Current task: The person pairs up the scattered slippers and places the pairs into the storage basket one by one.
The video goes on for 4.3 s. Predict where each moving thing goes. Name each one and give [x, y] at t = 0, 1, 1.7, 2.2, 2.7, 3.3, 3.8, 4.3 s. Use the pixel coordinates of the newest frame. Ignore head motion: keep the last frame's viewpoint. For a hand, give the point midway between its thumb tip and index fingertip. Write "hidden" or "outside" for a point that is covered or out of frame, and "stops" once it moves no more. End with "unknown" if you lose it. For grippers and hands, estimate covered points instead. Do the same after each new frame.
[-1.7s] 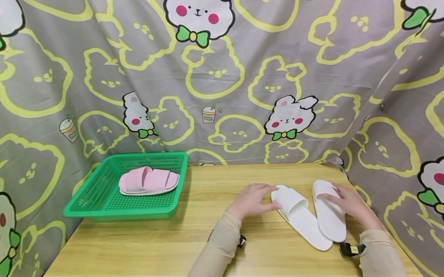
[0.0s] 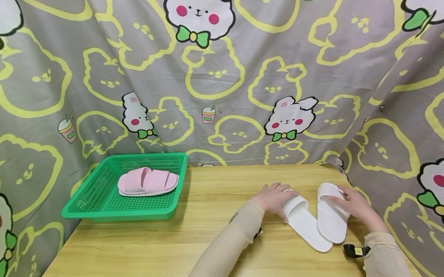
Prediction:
white slipper: [303, 219] [301, 220] [295, 222] [290, 222] [284, 218] [279, 208] [277, 200] [273, 190]
white slipper: [332, 212] [331, 212] [328, 212] [326, 212] [324, 208] [320, 200] [324, 192] [325, 185]
left hand: [296, 210] [296, 214] [289, 217] [285, 218] [280, 215] [276, 208] [275, 200] [269, 191]
right hand: [337, 193] [335, 192] [336, 192] [333, 192] [333, 189] [332, 183] [340, 177] [343, 172]

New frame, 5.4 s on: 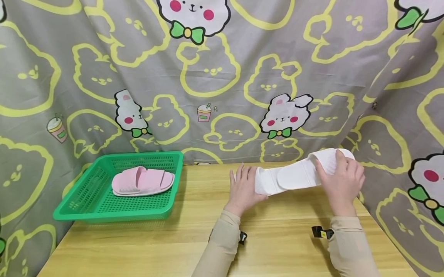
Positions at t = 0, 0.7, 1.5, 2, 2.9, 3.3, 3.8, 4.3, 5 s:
white slipper: [314, 170] [312, 170] [307, 170] [303, 171] [298, 172] [294, 172] [293, 173] [291, 173] [289, 172]
right hand: [330, 157] [327, 157] [321, 158] [317, 159] [310, 160] [307, 161] [304, 162] [302, 163] [300, 163]

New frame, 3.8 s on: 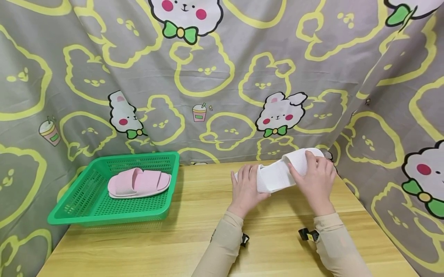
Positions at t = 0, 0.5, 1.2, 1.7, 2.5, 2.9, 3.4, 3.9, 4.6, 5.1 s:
white slipper: [289, 171] [287, 171] [284, 170] [281, 171] [282, 172] [280, 172] [280, 171] [278, 168] [281, 169] [281, 170]
right hand: [300, 159] [298, 160] [295, 161] [292, 163] [293, 163] [291, 165] [290, 165] [287, 166] [289, 173] [292, 172]

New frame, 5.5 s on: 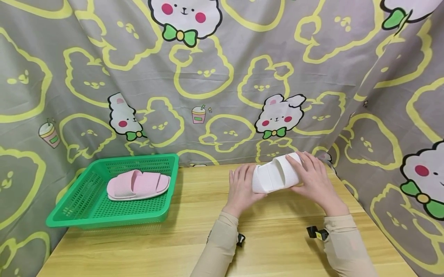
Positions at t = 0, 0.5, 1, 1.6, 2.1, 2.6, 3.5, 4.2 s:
right hand: [291, 174] [291, 175] [289, 177] [286, 179] [284, 180] [282, 180] stops

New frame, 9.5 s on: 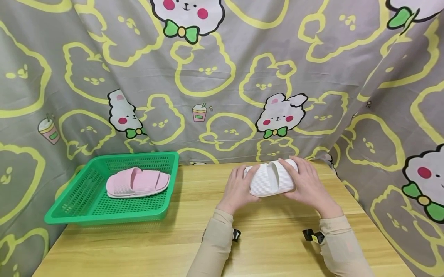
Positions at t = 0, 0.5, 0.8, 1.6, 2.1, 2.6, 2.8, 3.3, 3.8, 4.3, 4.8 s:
left hand: [261, 184] [261, 184] [262, 183] [261, 180] [258, 178] [253, 174] [251, 173] [247, 178] [242, 184] [234, 185] [222, 186]

